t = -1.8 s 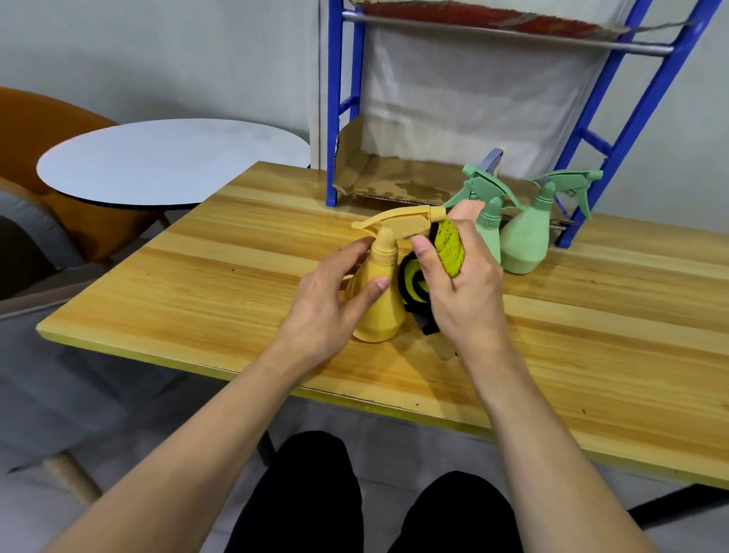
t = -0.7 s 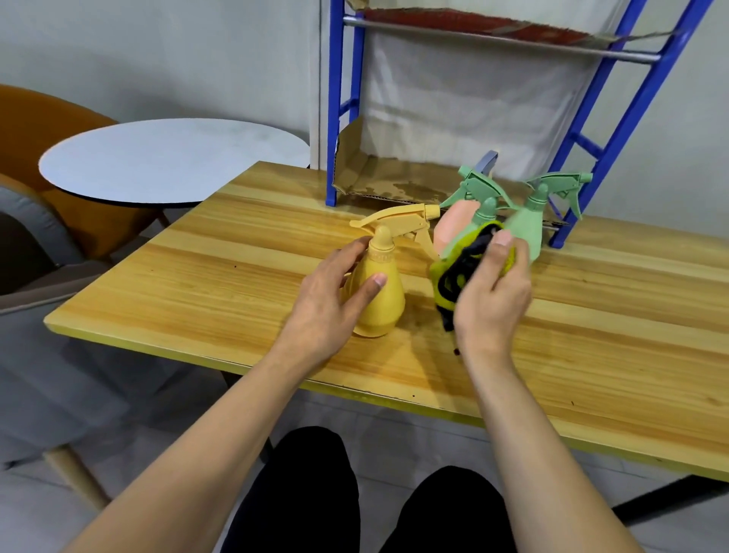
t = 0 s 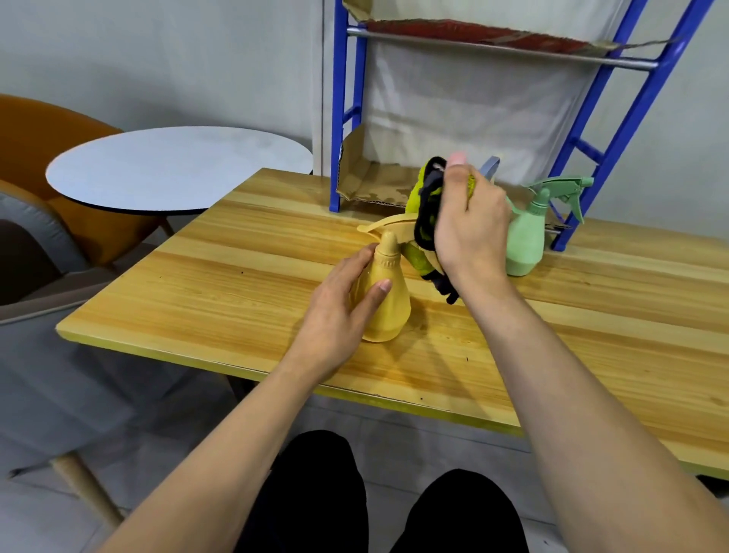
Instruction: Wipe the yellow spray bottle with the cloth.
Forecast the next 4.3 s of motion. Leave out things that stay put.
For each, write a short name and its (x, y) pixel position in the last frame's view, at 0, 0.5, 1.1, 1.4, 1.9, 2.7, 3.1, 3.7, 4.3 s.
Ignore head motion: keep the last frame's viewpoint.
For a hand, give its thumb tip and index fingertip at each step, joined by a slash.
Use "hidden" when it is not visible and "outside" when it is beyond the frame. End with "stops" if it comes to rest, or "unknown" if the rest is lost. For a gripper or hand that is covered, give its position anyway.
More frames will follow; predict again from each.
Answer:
yellow-green cloth with black trim: (433, 222) (365, 230) (367, 200) (395, 216) (402, 198) (432, 258) (443, 304) (412, 279) (413, 288)
left hand: (388, 282)/(373, 241) (392, 312)/(366, 261) (391, 310)/(361, 264) (389, 311)/(363, 263) (390, 311)/(363, 262) (391, 309)/(360, 260) (389, 308)/(358, 257) (377, 263)/(381, 244) (381, 261)/(377, 236)
right hand: (462, 156)/(445, 200) (341, 239)/(342, 202) (344, 182)/(374, 181) (371, 227)/(385, 185) (381, 175)/(403, 186) (449, 214)/(456, 215) (450, 268)/(463, 272) (413, 279)/(420, 242) (411, 284)/(408, 259)

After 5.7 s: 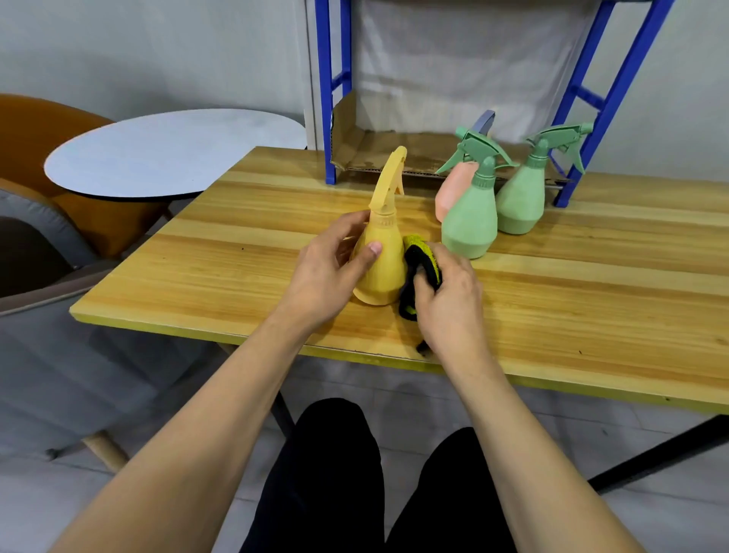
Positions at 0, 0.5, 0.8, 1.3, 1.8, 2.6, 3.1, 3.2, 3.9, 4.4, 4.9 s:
yellow-green cloth with black trim: (418, 274) (417, 269) (406, 275) (416, 274) (413, 246) (421, 269) (425, 282) (424, 283) (416, 238) (414, 246) (423, 262)
left hand: (377, 245)/(371, 217) (380, 244)/(371, 213) (376, 240)/(365, 212) (396, 240)/(370, 215) (389, 259)/(373, 220) (393, 260)/(378, 222) (394, 258)/(367, 223) (399, 259)/(364, 226) (387, 254)/(379, 224) stops
right hand: (419, 267)/(420, 240) (415, 259)/(418, 228) (406, 289)/(410, 243) (415, 277)/(425, 241) (410, 255)/(419, 210) (421, 272)/(422, 233) (411, 307)/(414, 265) (413, 311)/(413, 265) (413, 251)/(417, 205) (412, 254)/(413, 219) (420, 271)/(418, 249)

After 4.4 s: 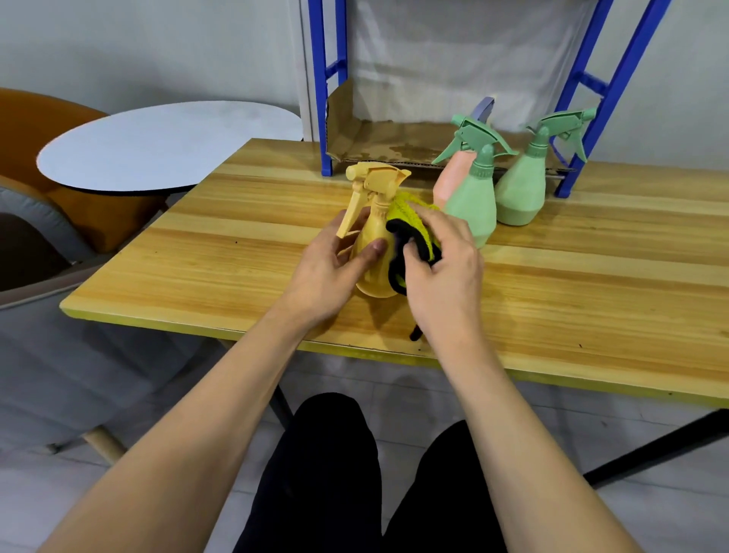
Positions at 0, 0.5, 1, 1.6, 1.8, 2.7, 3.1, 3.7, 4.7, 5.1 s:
yellow spray bottle: (375, 237) (380, 237) (377, 239) (379, 236) (375, 231) (370, 230) (358, 228) (350, 227) (355, 235) (359, 237)
yellow-green cloth with black trim: (410, 237) (419, 254) (424, 265) (417, 242) (405, 257) (411, 258) (404, 257) (399, 273) stops
left hand: (382, 243)/(369, 214) (381, 242)/(366, 213) (357, 218)/(367, 191) (382, 234)/(372, 212) (382, 230)/(372, 209) (379, 242)/(360, 202) (377, 234)/(345, 205) (349, 247)/(337, 224) (337, 243)/(341, 205) (370, 251)/(347, 223)
right hand: (408, 245)/(409, 209) (416, 263)/(414, 240) (421, 275)/(424, 236) (416, 245)/(416, 215) (399, 287)/(392, 238) (412, 267)/(406, 228) (408, 285)/(398, 262) (418, 298)/(412, 237) (412, 298)/(408, 251) (412, 297)/(409, 252)

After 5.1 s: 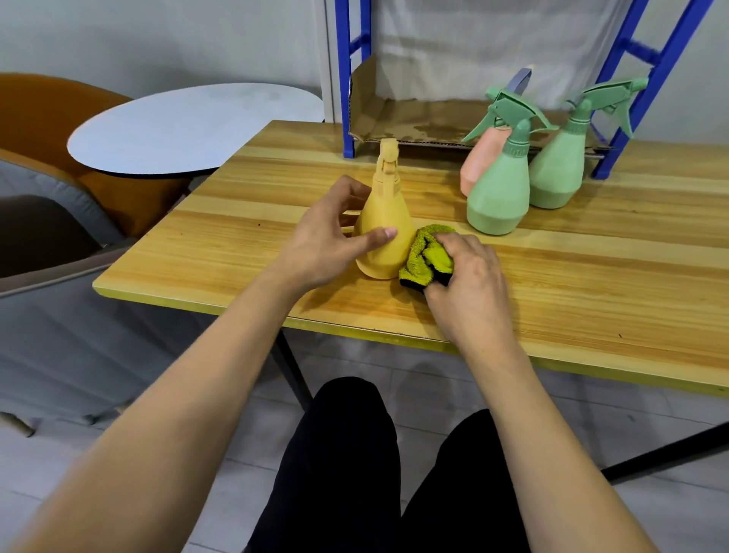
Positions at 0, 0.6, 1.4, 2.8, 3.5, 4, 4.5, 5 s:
yellow spray bottle: (385, 218) (386, 215) (399, 220) (401, 223) (407, 227) (405, 226) (387, 196) (388, 174)
yellow-green cloth with black trim: (428, 258) (424, 263) (479, 189) (453, 85) (376, 118) (438, 106) (473, 238) (442, 269)
left hand: (397, 232)/(373, 203) (394, 220)/(375, 195) (404, 232)/(383, 187) (406, 235)/(386, 190) (405, 239)/(383, 195) (410, 237)/(386, 190) (411, 195)/(384, 185) (408, 170)/(373, 152)
right hand: (438, 281)/(437, 234) (430, 289)/(436, 241) (451, 183)/(489, 160) (442, 34)/(446, 86) (352, 98)/(383, 88) (440, 66)/(439, 84) (474, 221)/(480, 202) (455, 246)/(449, 251)

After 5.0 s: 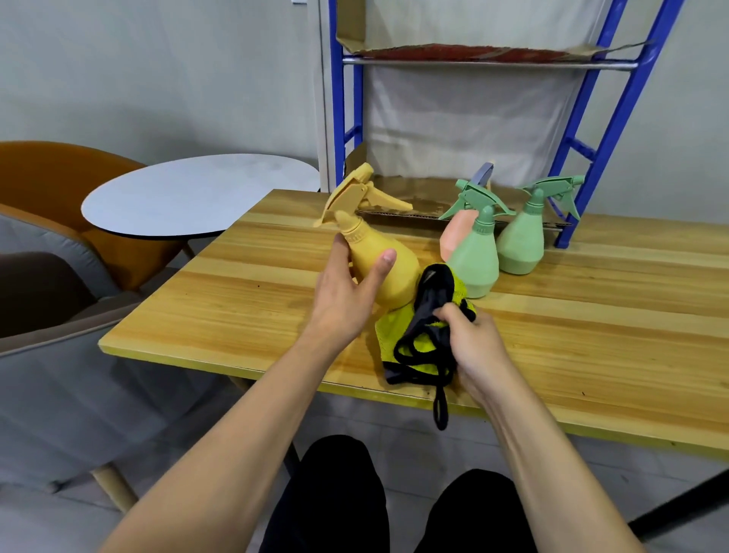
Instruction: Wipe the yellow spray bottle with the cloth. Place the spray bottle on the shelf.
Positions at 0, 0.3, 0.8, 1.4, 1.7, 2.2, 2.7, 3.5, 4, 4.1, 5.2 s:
yellow spray bottle: (374, 253) (376, 253) (400, 252) (388, 245) stops
yellow-green cloth with black trim: (421, 331) (426, 302) (438, 334) (406, 353) (366, 326) (273, 278) (227, 262) (258, 314) (249, 308) (252, 314) (251, 308)
left hand: (390, 248)/(362, 230) (394, 257)/(364, 234) (416, 256)/(379, 237) (392, 330)/(379, 329) (331, 299)/(326, 304) (226, 230)/(224, 242) (208, 183)/(212, 202) (220, 233)/(230, 222) (233, 362)/(234, 316) (218, 359)/(219, 322) (197, 304)/(201, 297)
right hand: (433, 311)/(427, 315) (427, 321)/(440, 279) (467, 304)/(471, 299) (415, 316)/(432, 312) (389, 285)/(397, 282) (302, 213)/(311, 233) (208, 232)/(241, 177) (295, 287)/(298, 274) (313, 312)/(285, 303) (304, 319)/(284, 307) (273, 289)/(270, 277)

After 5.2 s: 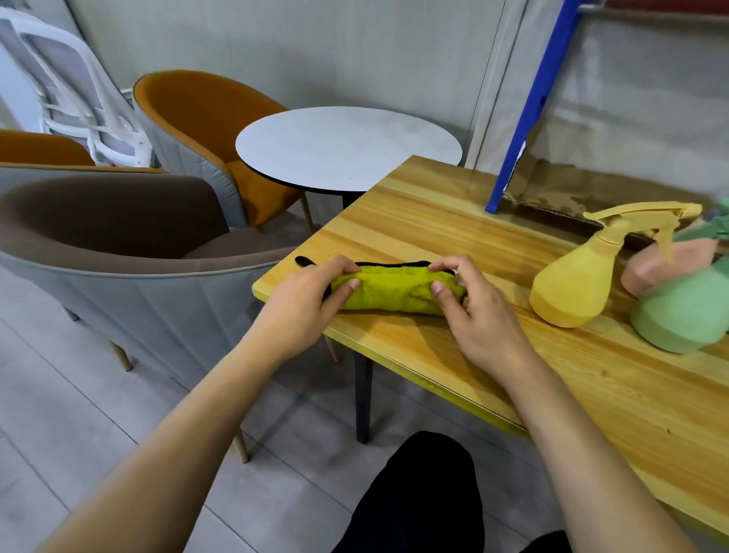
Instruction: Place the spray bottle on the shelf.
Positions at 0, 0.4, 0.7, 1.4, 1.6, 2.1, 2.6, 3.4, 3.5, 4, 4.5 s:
yellow spray bottle: (583, 274) (583, 274) (583, 274) (583, 274) (583, 274) (585, 272) (583, 271) outside outside outside outside
yellow-green cloth with black trim: (391, 288) (388, 293) (375, 288) (340, 274) (339, 276) (339, 276) (339, 276) (339, 276) hidden hidden hidden
green spray bottle: (695, 299) (695, 299) (695, 299) (695, 299) (695, 299) (694, 294) (682, 300) outside outside outside outside
left hand: (355, 278)/(356, 270) (353, 273)/(352, 264) (359, 306)/(362, 286) (415, 308)/(409, 292) (488, 314)/(484, 296) (590, 263)/(573, 216) (597, 313)/(566, 244) outside outside outside outside
right hand: (435, 281)/(433, 267) (429, 288)/(435, 280) (408, 324)/(411, 298) (475, 334)/(473, 305) (562, 339)/(561, 314) (710, 300)/outside (671, 305)/(723, 276) outside outside outside outside

